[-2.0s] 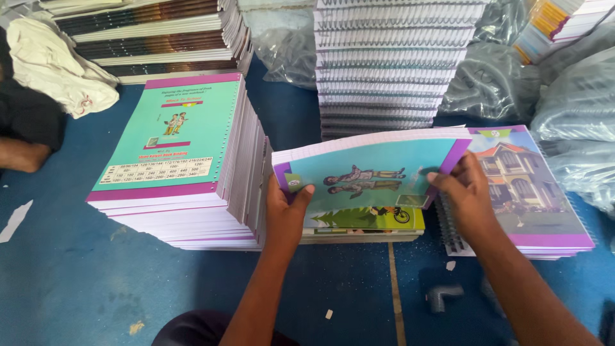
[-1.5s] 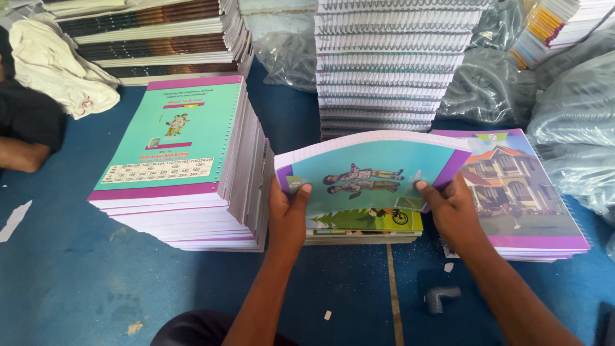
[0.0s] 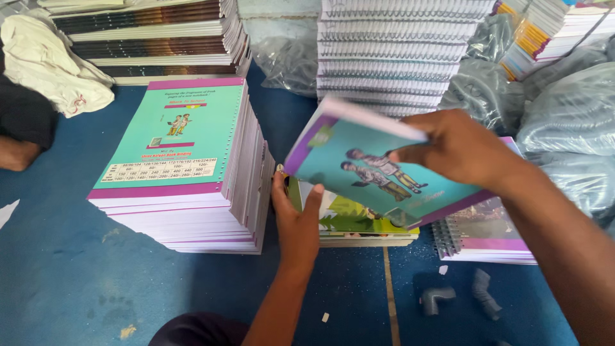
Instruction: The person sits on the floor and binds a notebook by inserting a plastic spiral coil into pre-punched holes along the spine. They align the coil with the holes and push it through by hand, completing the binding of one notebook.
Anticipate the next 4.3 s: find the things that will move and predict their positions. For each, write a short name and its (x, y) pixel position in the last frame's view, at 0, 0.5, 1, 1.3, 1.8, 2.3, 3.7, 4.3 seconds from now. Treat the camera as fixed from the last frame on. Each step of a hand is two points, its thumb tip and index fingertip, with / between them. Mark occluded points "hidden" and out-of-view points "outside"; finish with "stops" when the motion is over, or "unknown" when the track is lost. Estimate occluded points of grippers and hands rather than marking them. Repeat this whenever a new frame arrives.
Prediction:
teal and purple punched notebook with cartoon students: (380, 168) (411, 154) (400, 163) (400, 160) (398, 158) (372, 156) (354, 206) (355, 206)
left hand: (319, 187)/(282, 170) (354, 167)/(346, 153) (352, 174)/(339, 157) (350, 171)/(336, 156) (347, 169)/(335, 154) (338, 170)/(329, 157) (343, 235)/(345, 234) (352, 237)/(345, 234)
right hand: (392, 160)/(390, 146) (430, 172)/(424, 162) (412, 179)/(419, 168) (412, 177)/(422, 162) (409, 177)/(420, 165) (402, 164)/(408, 148) (358, 189)/(342, 160) (354, 184)/(360, 139)

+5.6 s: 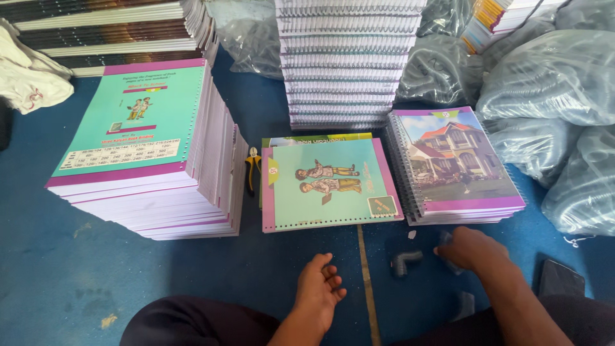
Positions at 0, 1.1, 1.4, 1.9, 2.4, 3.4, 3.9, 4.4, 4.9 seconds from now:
grey plastic spiral coil: (404, 259) (384, 271) (365, 259) (346, 250) (357, 247) (300, 241) (257, 242) (318, 240) (353, 243)
left hand: (329, 257)/(328, 264) (365, 258)/(366, 255) (377, 265)/(377, 257) (349, 254)/(347, 239) (334, 260)/(344, 259) (268, 233)/(275, 235) (223, 235)/(232, 234) (302, 239)/(311, 240) (349, 254)/(346, 253)
right hand: (439, 252)/(458, 248) (392, 270)/(397, 272) (385, 271)/(380, 270) (375, 252)/(363, 254) (407, 223)/(402, 232) (457, 197)/(453, 204) (495, 194)/(488, 196) (435, 195)/(437, 209) (399, 214)/(396, 222)

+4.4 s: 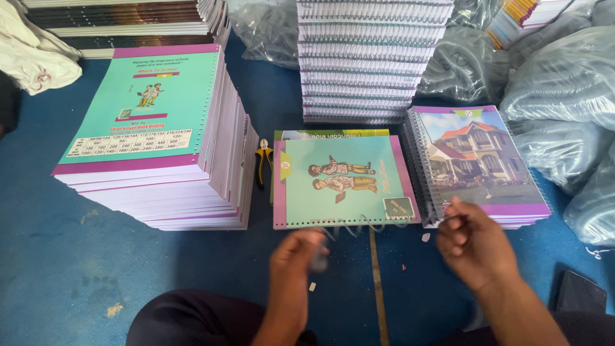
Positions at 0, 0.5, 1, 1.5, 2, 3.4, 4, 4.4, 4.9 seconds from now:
grey plastic spiral coil: (332, 240) (369, 246) (359, 252) (369, 252) (390, 237) (370, 259) (370, 262) (401, 242) (377, 215)
left hand: (315, 239)/(324, 240) (365, 258)/(361, 256) (365, 261)/(360, 244) (374, 265)/(355, 249) (337, 250)/(342, 253) (382, 271)/(366, 260) (387, 273)/(359, 245) (365, 258)/(363, 258) (266, 223)/(271, 225)
right hand: (457, 200)/(458, 214) (419, 219)/(415, 226) (369, 263)/(364, 246) (413, 233)/(410, 243) (489, 201)/(488, 208) (395, 242)/(407, 230) (389, 252)/(394, 259) (463, 219)/(460, 229) (496, 200)/(496, 206)

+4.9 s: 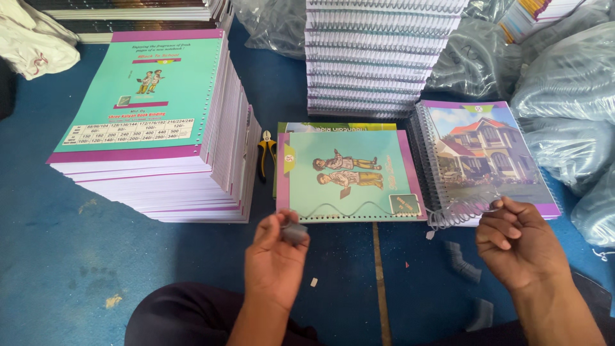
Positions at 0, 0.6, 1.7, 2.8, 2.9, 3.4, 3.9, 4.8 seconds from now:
grey plastic spiral coil: (384, 211) (382, 230) (381, 256) (405, 219) (404, 228) (382, 257) (374, 266) (392, 255)
left hand: (270, 217)/(276, 220) (349, 241)/(346, 241) (393, 273)/(366, 247) (315, 224)/(322, 221) (350, 240)/(356, 245) (386, 273)/(381, 267) (388, 273)/(368, 250) (349, 246)/(353, 253)
right hand: (506, 199)/(505, 205) (432, 218)/(441, 232) (414, 239)/(416, 251) (491, 201)/(489, 209) (469, 216)/(465, 225) (405, 242)/(405, 238) (385, 260)/(397, 277) (431, 230)/(440, 243)

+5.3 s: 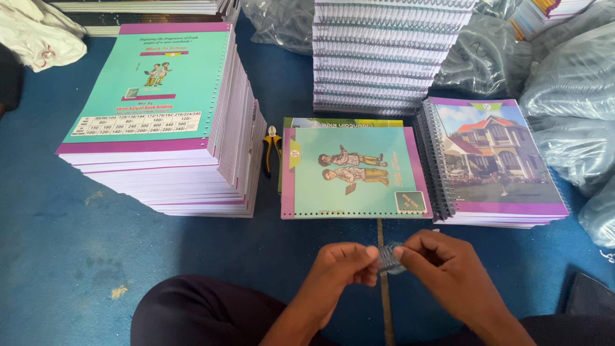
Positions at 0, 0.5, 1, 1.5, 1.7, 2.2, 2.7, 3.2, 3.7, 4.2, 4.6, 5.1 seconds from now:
grey plastic spiral coil: (388, 259) (403, 235) (413, 217) (417, 217) (431, 216) (390, 237) (368, 275) (348, 232) (353, 245) (305, 234) (269, 237) (251, 229)
left hand: (371, 247)/(377, 268) (340, 233)/(347, 240) (260, 205)/(267, 208) (199, 212)/(209, 209) (181, 218)/(190, 216) (332, 232)/(338, 242) (357, 243)/(379, 278) (347, 254)/(359, 238) (333, 285)/(337, 255) (298, 250)/(305, 231) (277, 250)/(280, 234) (259, 233)/(266, 226)
right hand: (399, 251)/(406, 264) (437, 229)/(433, 237) (489, 199)/(490, 209) (519, 205)/(520, 209) (530, 204)/(529, 209) (434, 231)/(432, 246) (374, 290)/(382, 293) (358, 306)/(366, 297) (356, 249)/(355, 246) (306, 239)/(310, 245) (293, 236)/(286, 243) (280, 226)/(265, 235)

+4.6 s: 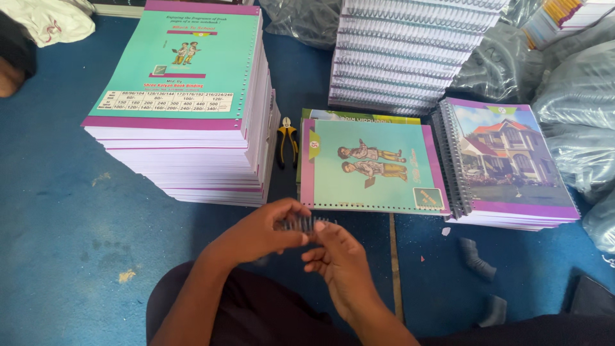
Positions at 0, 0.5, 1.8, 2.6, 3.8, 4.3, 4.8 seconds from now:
grey plastic spiral coil: (296, 225) (275, 216) (272, 216) (270, 230) (262, 235) (255, 230) (258, 227)
left hand: (304, 238)/(306, 222) (283, 221)/(288, 215) (292, 211)/(297, 205) (296, 195)/(298, 211) (292, 211)/(292, 195) (289, 202)/(290, 190) (290, 207)/(289, 194)
right hand: (320, 224)/(311, 231) (305, 214)/(288, 223) (305, 211)/(287, 219) (305, 204)/(290, 222) (308, 199)/(292, 217) (300, 210)/(295, 217) (298, 206)/(296, 210)

